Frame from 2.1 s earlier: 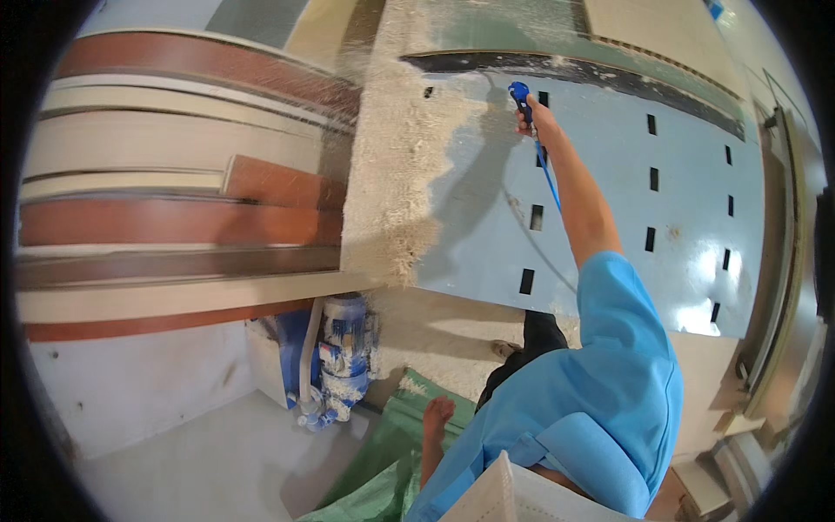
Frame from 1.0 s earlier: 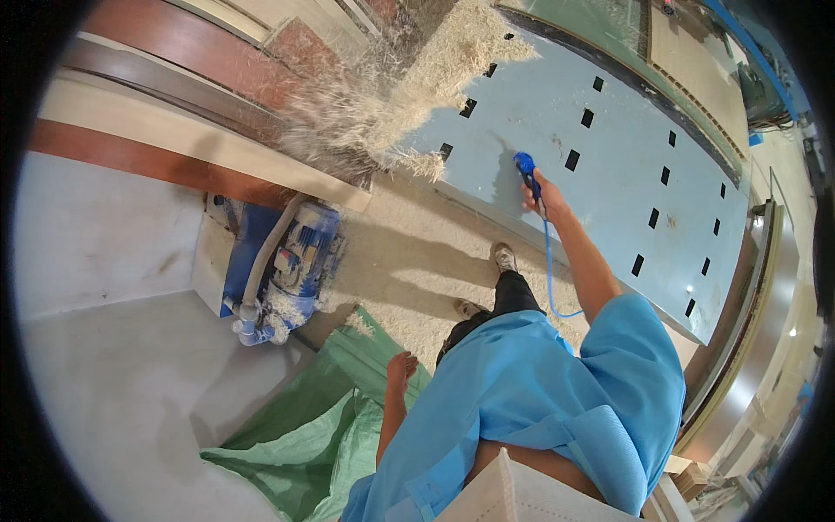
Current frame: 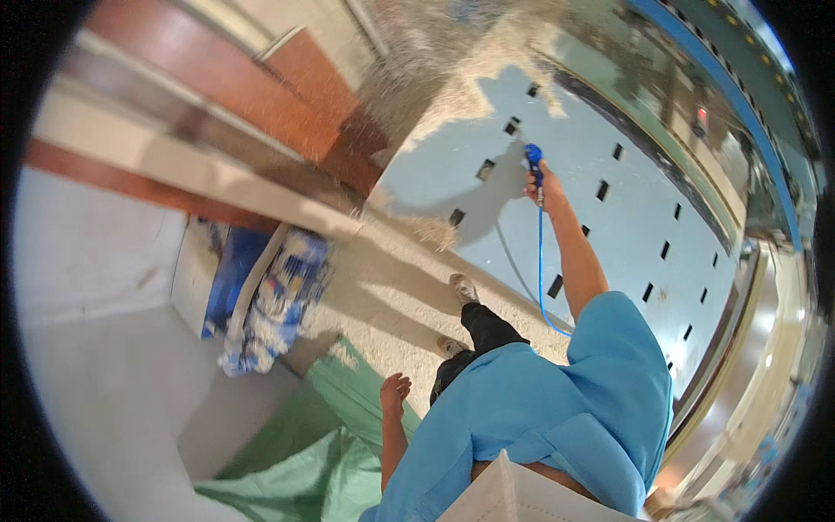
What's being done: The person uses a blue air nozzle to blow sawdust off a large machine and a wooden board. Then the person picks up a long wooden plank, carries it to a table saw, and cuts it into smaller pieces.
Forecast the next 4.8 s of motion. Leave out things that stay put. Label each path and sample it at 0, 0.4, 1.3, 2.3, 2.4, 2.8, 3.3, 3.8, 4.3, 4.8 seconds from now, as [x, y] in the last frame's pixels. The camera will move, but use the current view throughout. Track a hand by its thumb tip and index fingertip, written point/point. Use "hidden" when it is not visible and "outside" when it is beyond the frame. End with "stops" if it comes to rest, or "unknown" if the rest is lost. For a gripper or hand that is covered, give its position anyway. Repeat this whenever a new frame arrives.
blue air blow gun: [534, 158] [571, 162] [487, 164] [482, 70] [481, 70] [489, 55] [475, 68] [474, 63] [495, 50] [502, 43]
blue air hose: [540, 274] [544, 265] [527, 272] [543, 248] [545, 245] [545, 209] [539, 272] [534, 250] [542, 229] [548, 225]
left hand: [394, 376]/[400, 374] [376, 363]/[382, 361] [374, 378]/[378, 374] [293, 340]/[298, 340] [287, 332]/[292, 333] [300, 295]/[305, 300] [295, 270]/[299, 273] [285, 309]/[290, 314] [299, 275]/[303, 279] [297, 287]/[300, 293]
right hand: [544, 157]/[530, 173] [575, 162]/[557, 169] [494, 160]/[490, 182] [476, 75]/[495, 83] [475, 78]/[493, 84] [482, 61]/[496, 70] [470, 67]/[482, 85] [468, 68]/[477, 81] [488, 53]/[496, 69] [495, 47]/[503, 59]

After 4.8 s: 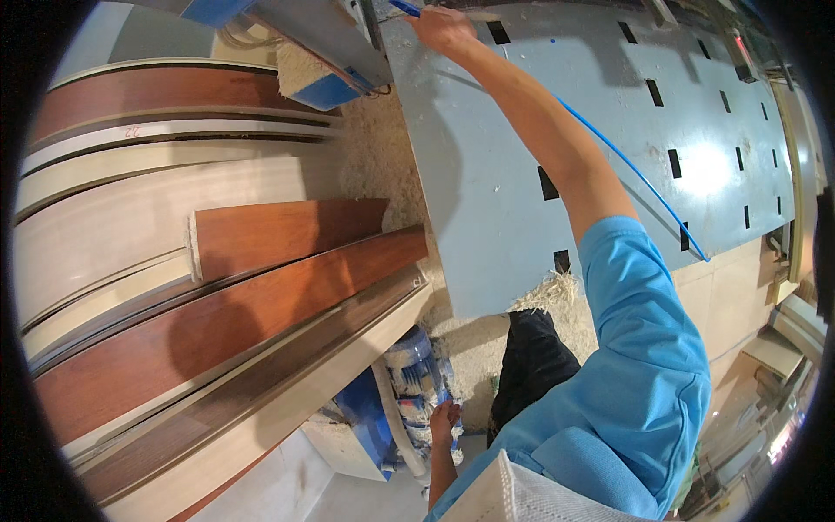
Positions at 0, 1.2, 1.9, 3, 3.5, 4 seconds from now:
blue air blow gun: [406, 8] [334, 64] [729, 367] [744, 415] [788, 346] [800, 248]
blue air hose: [634, 171] [616, 199] [690, 421] [730, 368] [775, 298] [781, 285]
left hand: [446, 402]/[451, 400] [425, 367]/[429, 363] [505, 367]/[503, 361] [744, 262]/[744, 261] [786, 273]/[786, 273] [769, 218]/[766, 216]
right hand: [405, 18]/[423, 23] [349, 89]/[372, 90] [723, 375]/[707, 385] [746, 417]/[737, 416] [790, 352]/[784, 348] [803, 247]/[798, 250]

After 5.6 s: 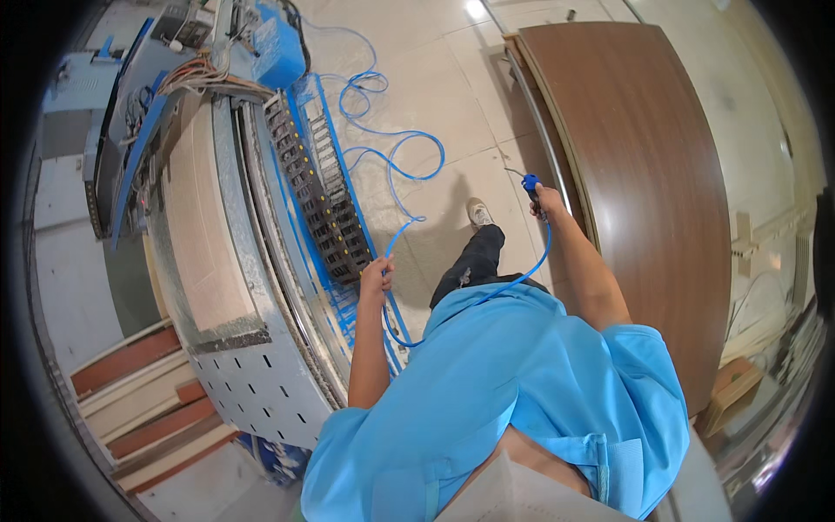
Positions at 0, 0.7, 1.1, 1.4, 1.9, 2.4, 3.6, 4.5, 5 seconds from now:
blue air blow gun: [531, 187] [496, 92] [462, 22] outside [263, 1] [222, 7] [173, 50] [198, 22] [211, 7]
blue air hose: [489, 296] [331, 97] [385, 69] [403, 24] outside outside outside outside outside
left hand: [384, 256]/[389, 252] outside outside [341, 33]/[345, 36] [332, 20]/[334, 24] [357, 9]/[355, 18] outside outside outside
right hand: [538, 187]/[533, 201] [497, 86]/[499, 101] [461, 18]/[462, 27] outside outside/[265, 1] [227, 2]/[222, 11] [175, 46]/[176, 52] [198, 22]/[198, 24] [210, 5]/[214, 6]

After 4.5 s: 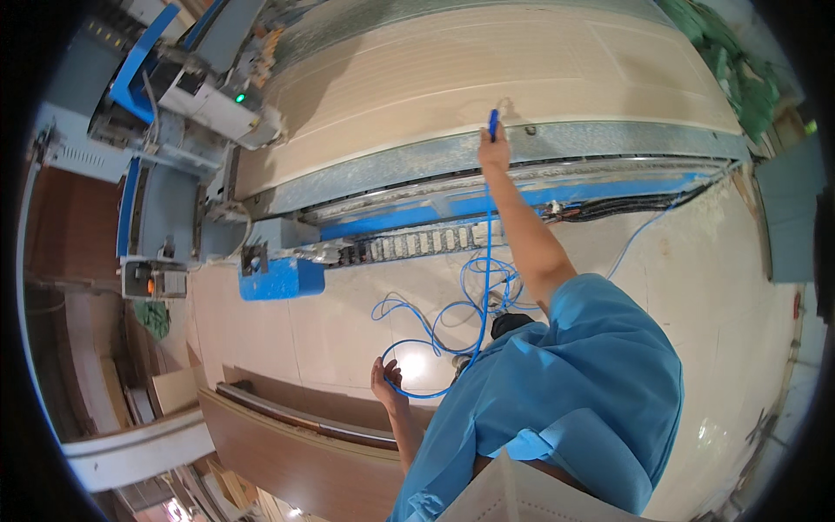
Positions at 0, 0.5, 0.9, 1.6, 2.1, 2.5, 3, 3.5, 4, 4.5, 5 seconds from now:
blue air blow gun: [493, 125] [541, 151] [409, 174] [513, 95] [522, 163] [684, 163] [637, 132] [726, 138] [705, 109] [685, 67] [600, 6]
blue air hose: [472, 358] [508, 352] [481, 377] [462, 341] [487, 347] [587, 300] [613, 352] [662, 276] [693, 256] [706, 220] [655, 96]
left hand: [377, 363]/[378, 356] [384, 353]/[387, 348] [367, 385]/[371, 379] [370, 339]/[374, 333] [415, 298]/[417, 292] [453, 301]/[452, 297] [531, 334]/[525, 321] [600, 278]/[589, 273] [629, 229]/[622, 223] [642, 221]/[633, 221] [689, 186]/[681, 192]
right hand: [483, 129]/[498, 121] [546, 148]/[544, 158] [414, 171]/[414, 181] [502, 105]/[515, 89] [530, 175]/[528, 155] [681, 175]/[689, 165] [645, 146]/[645, 126] [723, 145]/[728, 138] [708, 122]/[706, 108] [685, 73]/[685, 64] [602, 4]/[601, 12]

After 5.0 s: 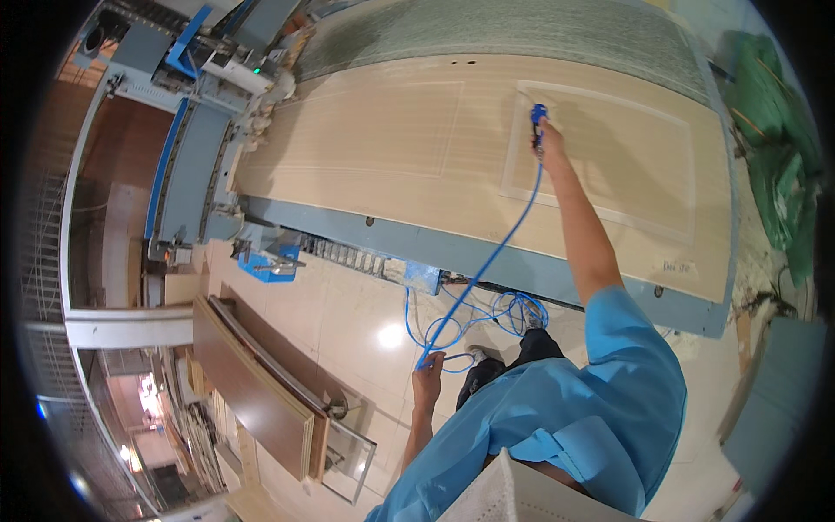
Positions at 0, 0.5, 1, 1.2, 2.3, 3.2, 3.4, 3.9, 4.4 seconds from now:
blue air blow gun: [539, 119] [473, 135] [652, 287] [697, 360] [739, 117] [757, 119] [767, 162] [741, 370] outside
blue air hose: [485, 268] [493, 289] [591, 448] [590, 471] [751, 348] [743, 354] [739, 394] [687, 491] outside
left hand: [441, 356]/[440, 353] [456, 382]/[456, 381] [497, 411]/[498, 407] [528, 426]/[530, 424] [735, 292]/[735, 272] [667, 422]/[665, 415] [653, 434]/[651, 429] [602, 482]/[594, 478] [615, 502]/[606, 496]
right hand: [542, 117]/[537, 127] [476, 132]/[483, 148] [661, 289]/[657, 299] [704, 363]/[699, 370] [742, 115]/[737, 127] [758, 126]/[753, 132] [770, 163]/[766, 172] [751, 371]/[742, 377] outside/[708, 518]

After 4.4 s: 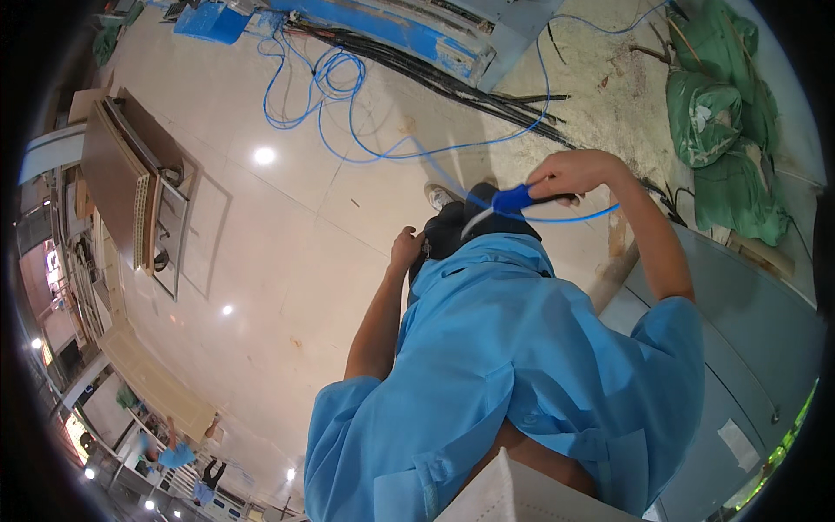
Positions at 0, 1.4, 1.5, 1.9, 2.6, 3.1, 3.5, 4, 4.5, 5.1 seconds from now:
blue air blow gun: [514, 200] [496, 465] [489, 485] [463, 499] [469, 458] [480, 476] [522, 490] [518, 517] [543, 479] [574, 519]
blue air hose: [450, 180] [485, 448] [493, 461] [489, 474] [451, 472] [465, 483] [489, 494] [530, 515] [524, 486] [557, 504]
left hand: [422, 233]/[413, 229] [431, 336]/[431, 327] [444, 348]/[442, 338] [435, 376]/[428, 366] [483, 414]/[472, 402] [497, 412]/[494, 404] [515, 485]/[517, 477] [524, 519]/[519, 513] [545, 487]/[547, 479] outside/[585, 520]
right hand: [533, 204]/[535, 213] [504, 471]/[500, 473] [494, 491]/[487, 490] [471, 502]/[462, 501] [471, 464]/[462, 461] [480, 481]/[471, 480] [515, 495]/[514, 487] [524, 497]/[522, 490] [541, 484]/[540, 481] [576, 520]/[580, 511]

